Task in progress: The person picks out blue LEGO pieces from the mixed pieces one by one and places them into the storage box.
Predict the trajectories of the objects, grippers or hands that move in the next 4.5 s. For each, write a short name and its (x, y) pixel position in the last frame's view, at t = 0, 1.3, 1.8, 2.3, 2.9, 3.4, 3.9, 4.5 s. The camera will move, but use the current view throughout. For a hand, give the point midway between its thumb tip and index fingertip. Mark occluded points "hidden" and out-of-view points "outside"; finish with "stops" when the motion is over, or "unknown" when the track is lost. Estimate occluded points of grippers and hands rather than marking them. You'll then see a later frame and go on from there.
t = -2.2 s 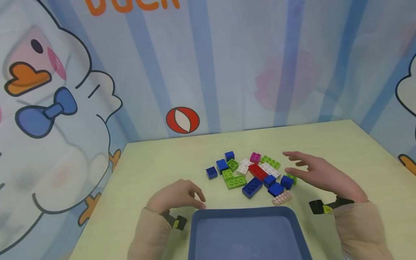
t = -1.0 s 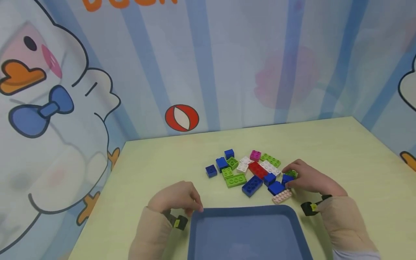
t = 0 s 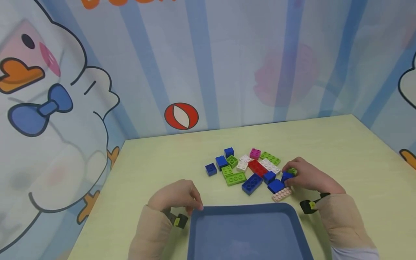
small blue square brick: (287, 177) (287, 168) (266, 175) (234, 194) (218, 210) (217, 218) (215, 219) (215, 221)
right hand: (277, 175) (276, 165) (256, 173) (228, 191) (214, 205) (211, 212) stops

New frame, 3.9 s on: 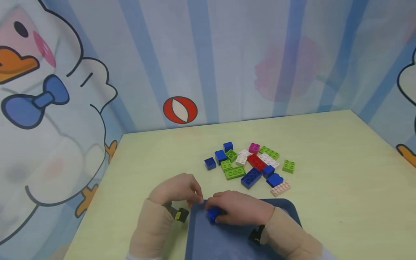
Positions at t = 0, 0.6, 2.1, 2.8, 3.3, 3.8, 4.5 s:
right hand: (209, 209) (211, 210) (243, 165) (242, 170) (241, 175) (241, 178) (243, 178)

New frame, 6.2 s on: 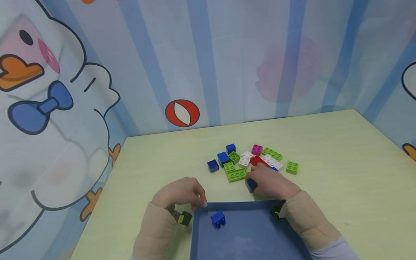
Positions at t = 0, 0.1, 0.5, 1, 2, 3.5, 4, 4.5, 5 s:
long blue brick: (255, 184) (255, 184) (254, 183) (254, 177) (251, 182) (239, 214) (239, 218) stops
right hand: (247, 182) (247, 182) (242, 182) (243, 176) (238, 181) (231, 213) (233, 216) stops

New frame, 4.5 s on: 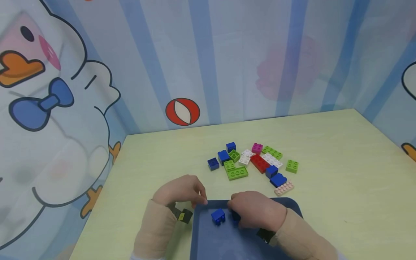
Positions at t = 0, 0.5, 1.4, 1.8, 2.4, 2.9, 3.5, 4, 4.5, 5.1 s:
right hand: (234, 213) (235, 214) (234, 215) (233, 201) (252, 165) (260, 163) (264, 163) (263, 169) (264, 170) (267, 172)

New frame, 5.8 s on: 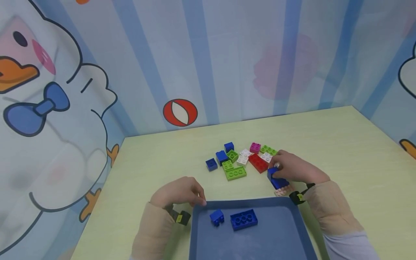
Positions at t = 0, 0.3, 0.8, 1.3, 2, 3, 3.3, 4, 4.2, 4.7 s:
small blue square brick: (273, 173) (272, 172) (274, 167) (274, 157) (231, 204) hidden hidden hidden (215, 259) (215, 259)
right hand: (265, 170) (264, 169) (266, 164) (266, 155) (226, 199) (209, 257) outside (207, 255) (212, 235) (244, 180)

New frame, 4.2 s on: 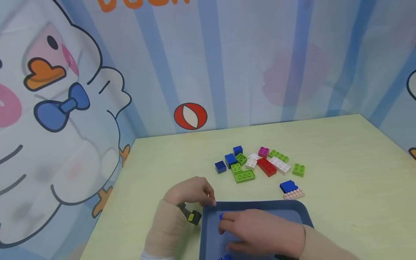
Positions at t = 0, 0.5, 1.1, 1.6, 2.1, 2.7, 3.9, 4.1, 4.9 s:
blue curved brick: (289, 186) (288, 186) (287, 185) (286, 186) (285, 185) (285, 185) (287, 172) (287, 171) (272, 179)
right hand: (222, 234) (253, 181) (273, 184) (274, 187) (274, 186) (274, 186) (275, 173) (274, 172) (261, 180)

